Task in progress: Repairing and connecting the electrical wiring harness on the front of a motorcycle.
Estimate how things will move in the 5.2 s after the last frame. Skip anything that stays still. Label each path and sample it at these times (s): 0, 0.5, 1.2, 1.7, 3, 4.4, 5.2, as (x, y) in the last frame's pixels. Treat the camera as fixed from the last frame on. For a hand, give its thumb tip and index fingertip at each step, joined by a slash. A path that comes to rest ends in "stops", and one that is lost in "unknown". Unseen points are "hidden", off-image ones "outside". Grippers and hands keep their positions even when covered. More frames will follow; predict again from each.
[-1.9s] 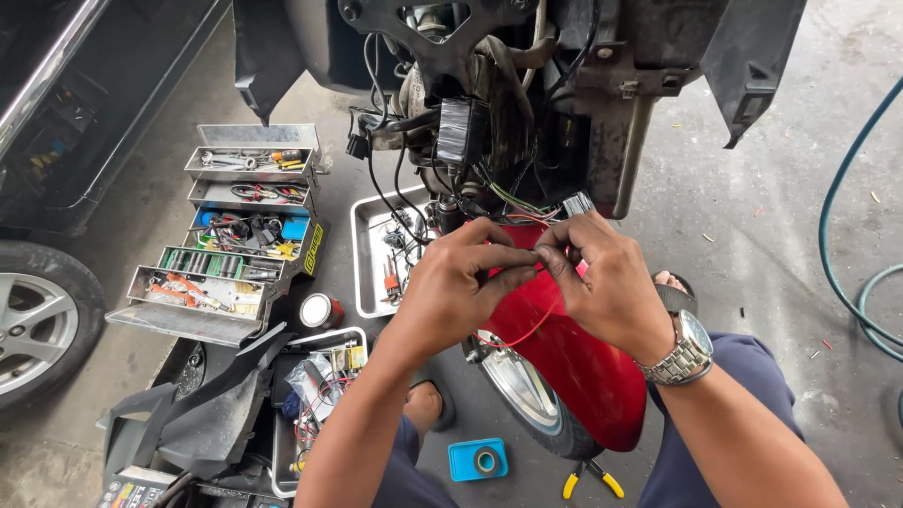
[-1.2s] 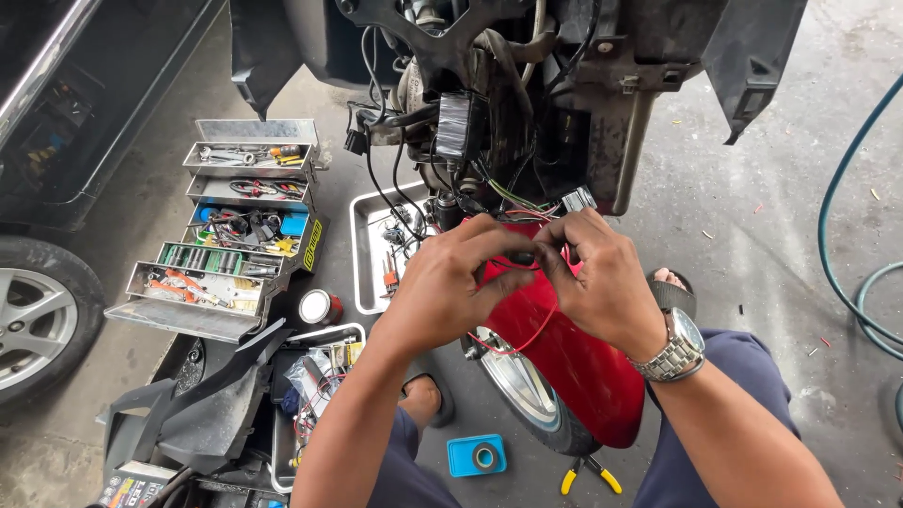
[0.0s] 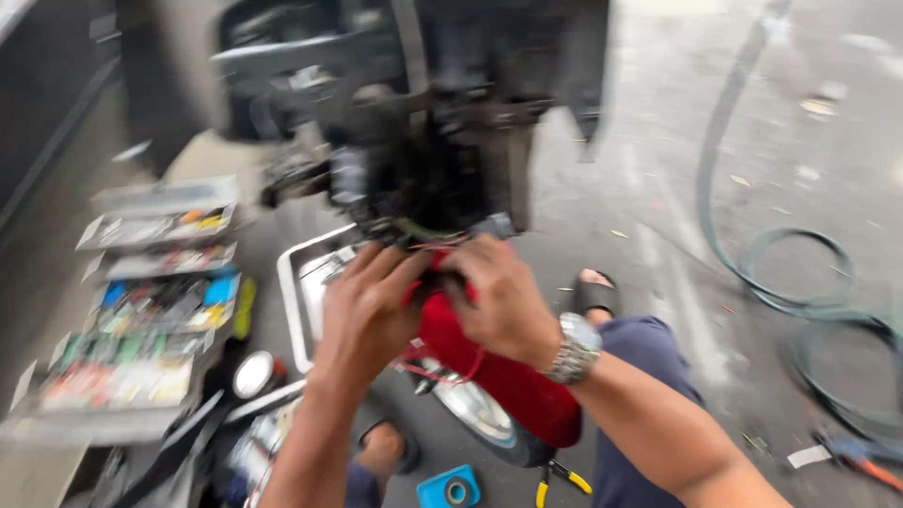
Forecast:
left hand: (426, 279)/(430, 263) (424, 297)/(429, 262) (423, 269)/(433, 243) (418, 276)/(427, 252) (416, 283)/(429, 260) (425, 287)/(416, 265) (427, 264)/(433, 247)
right hand: (444, 280)/(441, 276) (445, 283)/(445, 282) (451, 278)/(457, 287) (442, 279)/(451, 284) (446, 278)/(443, 286) (440, 278)/(447, 283) (449, 276)/(466, 287)

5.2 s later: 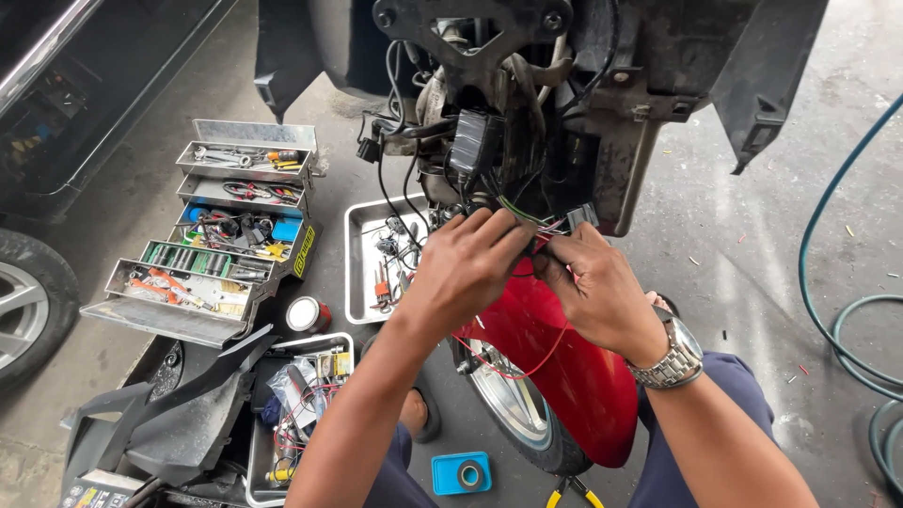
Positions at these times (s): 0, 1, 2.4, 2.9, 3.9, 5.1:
wiring harness with red wire and black taped splice: (536, 246) (544, 250) (537, 261) (541, 268) (526, 265) (527, 260)
left hand: (518, 247)/(530, 231) (521, 246)/(531, 237) (531, 267)/(534, 243) (535, 271)/(543, 256) (515, 279)/(531, 258) (526, 266)/(529, 259)
right hand: (537, 263)/(551, 279) (548, 263)/(555, 277) (547, 272)/(560, 285) (553, 266)/(558, 284) (541, 264)/(539, 267) (532, 261)/(529, 258)

